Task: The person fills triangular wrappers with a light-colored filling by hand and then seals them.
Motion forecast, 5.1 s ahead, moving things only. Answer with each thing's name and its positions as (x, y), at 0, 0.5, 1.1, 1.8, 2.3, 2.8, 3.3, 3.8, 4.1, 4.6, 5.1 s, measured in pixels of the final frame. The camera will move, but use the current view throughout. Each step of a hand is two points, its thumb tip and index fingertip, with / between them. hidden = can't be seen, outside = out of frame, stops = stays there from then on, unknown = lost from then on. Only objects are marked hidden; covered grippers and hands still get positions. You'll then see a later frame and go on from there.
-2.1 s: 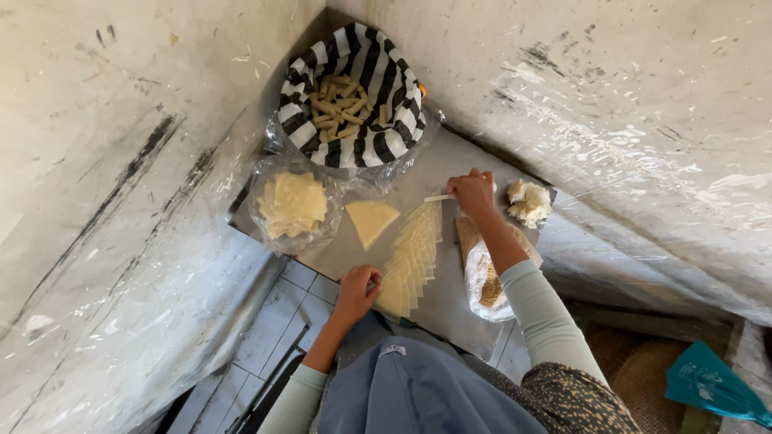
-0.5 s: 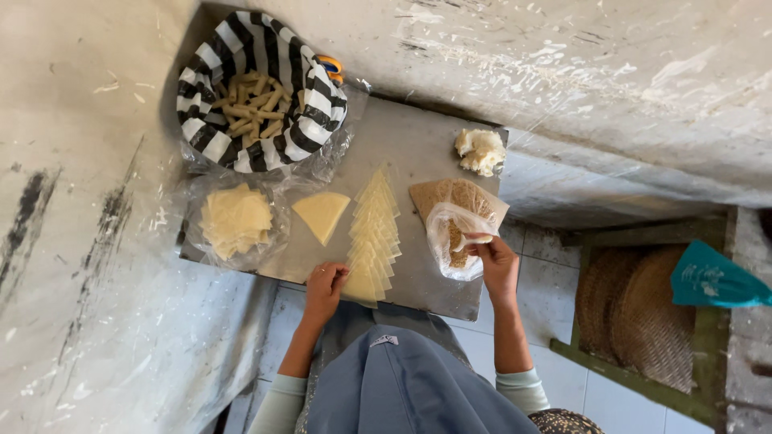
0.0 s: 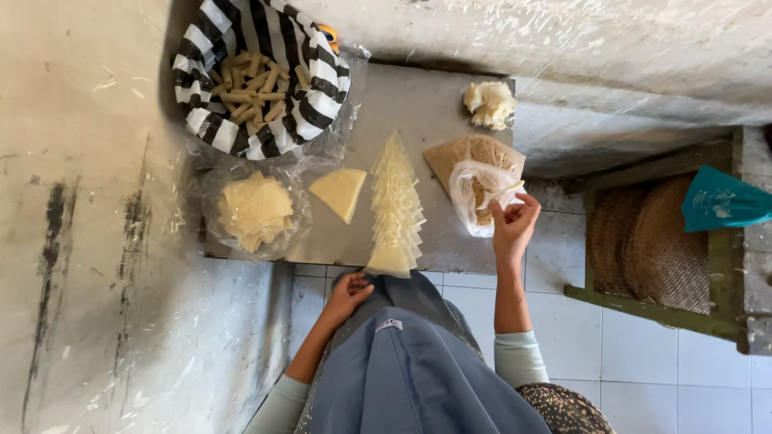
white plastic spoon: (504, 193) (490, 190) (490, 190) (490, 190) (490, 193) (492, 193) (519, 210) (471, 244) (438, 257) (496, 208) (497, 200)
triangular pastry wrapper: (388, 257) (385, 263) (382, 270) (415, 234) (429, 243) stops
left hand: (372, 286)/(365, 274) (364, 269)/(376, 276) (373, 274)/(378, 285) (410, 242)/(408, 243) (422, 252)/(413, 254) (416, 251)/(409, 255) (417, 252)/(409, 252) (415, 253)/(409, 246) (412, 254)/(411, 243) (413, 255)/(418, 242) (413, 260)/(421, 245)
right hand: (494, 204)/(514, 200) (408, 264)/(416, 259) (406, 264)/(412, 262) (432, 246)/(430, 237) (474, 210)/(488, 206) (478, 195)/(484, 198) (500, 205)/(498, 210) (456, 247)/(457, 244) (435, 259)/(438, 252) (487, 209)/(492, 207) (472, 232)/(479, 237)

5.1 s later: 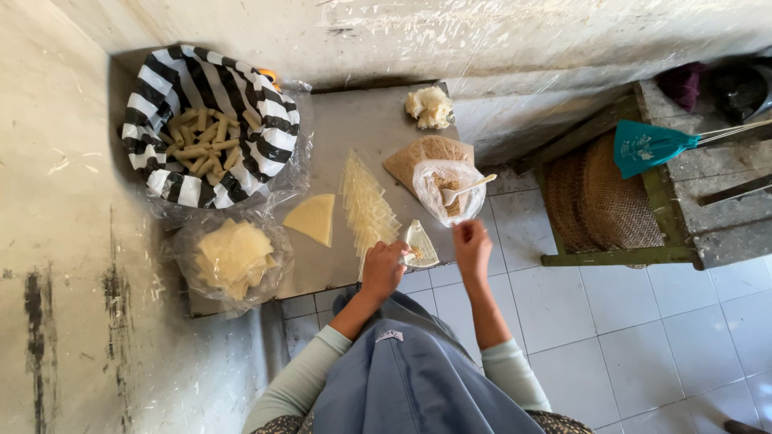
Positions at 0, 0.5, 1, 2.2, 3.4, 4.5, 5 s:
left hand: (403, 265)/(407, 249) (404, 263)/(408, 259) (405, 258)/(407, 254) (409, 250)/(409, 238) (395, 248)/(383, 226) (364, 276)/(351, 276) (366, 282)/(354, 277)
right hand: (452, 225)/(460, 228) (420, 257)/(430, 250) (415, 267)/(414, 256) (417, 253)/(419, 248) (428, 274)/(415, 250) (408, 168)/(411, 158) (451, 187)/(454, 188)

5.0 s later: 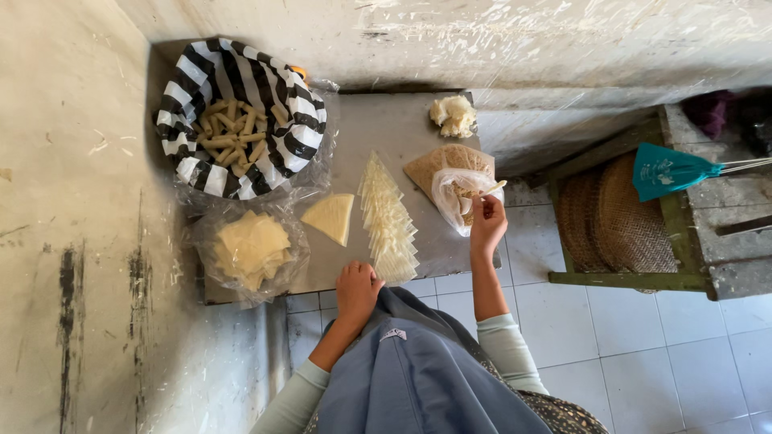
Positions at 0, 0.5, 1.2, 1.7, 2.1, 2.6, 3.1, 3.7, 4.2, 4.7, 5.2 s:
white plastic spoon: (485, 194) (501, 208) (510, 216) (438, 247) (399, 272) (496, 218) (493, 211) stops
left hand: (383, 282)/(372, 276) (383, 278)/(372, 277) (382, 277)/(372, 271) (382, 276)/(371, 264) (379, 273)/(369, 258) (378, 275)/(371, 259) (386, 285)/(377, 259) (382, 281)/(385, 273) stops
right hand: (477, 196)/(480, 198) (497, 205)/(494, 212) (511, 212)/(505, 217) (442, 246)/(440, 246) (404, 276)/(402, 267) (492, 219)/(495, 216) (444, 247)/(450, 249) (405, 273)/(414, 265) (402, 275)/(413, 258) (403, 276)/(410, 257) (395, 285)/(396, 254)

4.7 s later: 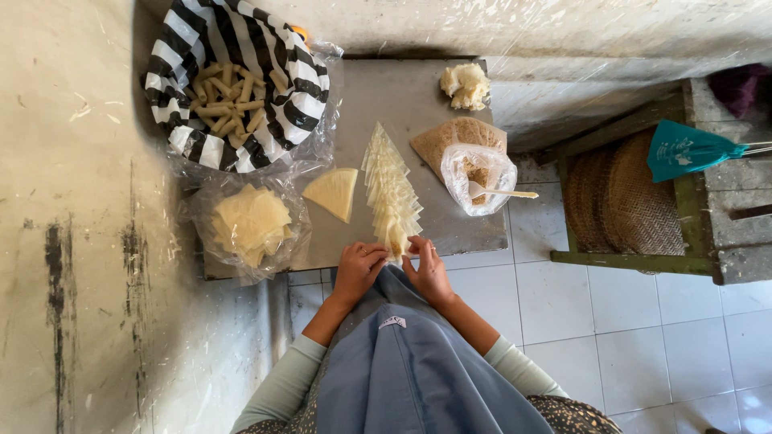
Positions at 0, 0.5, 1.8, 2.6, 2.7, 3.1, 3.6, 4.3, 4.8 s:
left hand: (385, 261)/(386, 255) (385, 257)/(386, 252) (385, 243)/(378, 241) (385, 244)/(378, 240) (386, 246)/(382, 242) (386, 249)/(382, 246) (384, 247)/(370, 233) (385, 248)/(374, 246) (388, 250)/(377, 245)
right hand: (404, 257)/(413, 238) (396, 267)/(399, 235) (399, 244)/(405, 240) (399, 246)/(400, 242) (400, 249)/(398, 244) (402, 250)/(398, 245) (411, 255)/(397, 228) (371, 177)/(377, 150) (497, 206)/(511, 210)

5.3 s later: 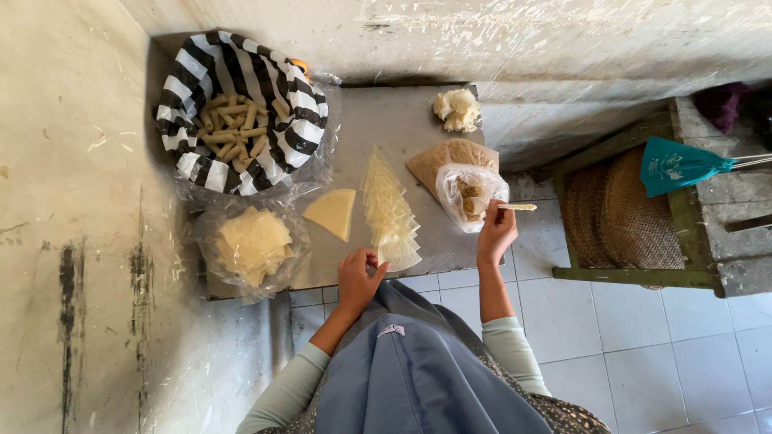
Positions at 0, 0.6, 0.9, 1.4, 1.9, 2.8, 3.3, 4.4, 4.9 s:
white plastic spoon: (504, 206) (512, 210) (488, 224) (423, 246) (468, 236) (486, 224) stops
right hand: (494, 200)/(491, 204) (503, 202)/(498, 205) (482, 220)/(475, 222) (416, 246)/(417, 244) (463, 232)/(464, 233) (414, 257)/(422, 253) (397, 266)/(400, 252) (395, 252)/(399, 248) (399, 251)/(397, 247)

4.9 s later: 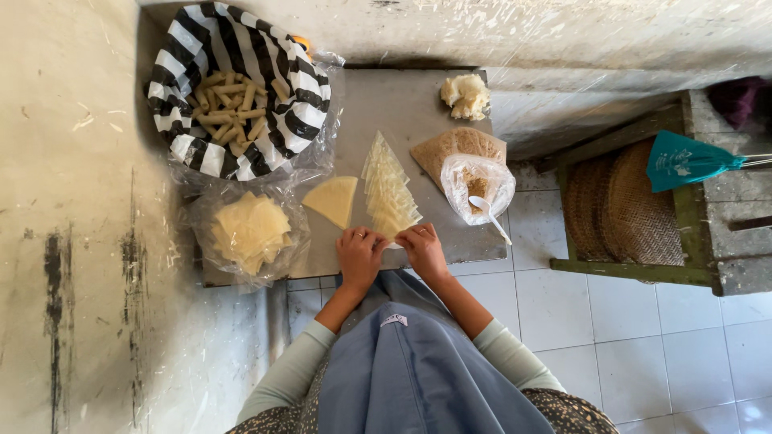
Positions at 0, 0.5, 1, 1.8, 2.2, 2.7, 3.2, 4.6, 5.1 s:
white plastic spoon: (491, 217) (491, 217) (491, 217) (491, 217) (487, 212) (493, 218) (492, 207) (501, 208) (514, 214)
triangular pastry wrapper: (392, 241) (387, 239) (387, 222) hidden hidden hidden hidden hidden hidden
left hand: (387, 243)/(381, 241) (375, 234)/(365, 226) (384, 240)/(369, 234) (387, 243)/(375, 239) stops
right hand: (402, 241)/(399, 237) (409, 257)/(395, 232) (396, 229)/(390, 207) (495, 238)/(508, 237) (493, 219)/(496, 214) (488, 210)/(497, 200) (489, 213)/(487, 200) (488, 203)/(489, 201) (500, 209)/(503, 208)

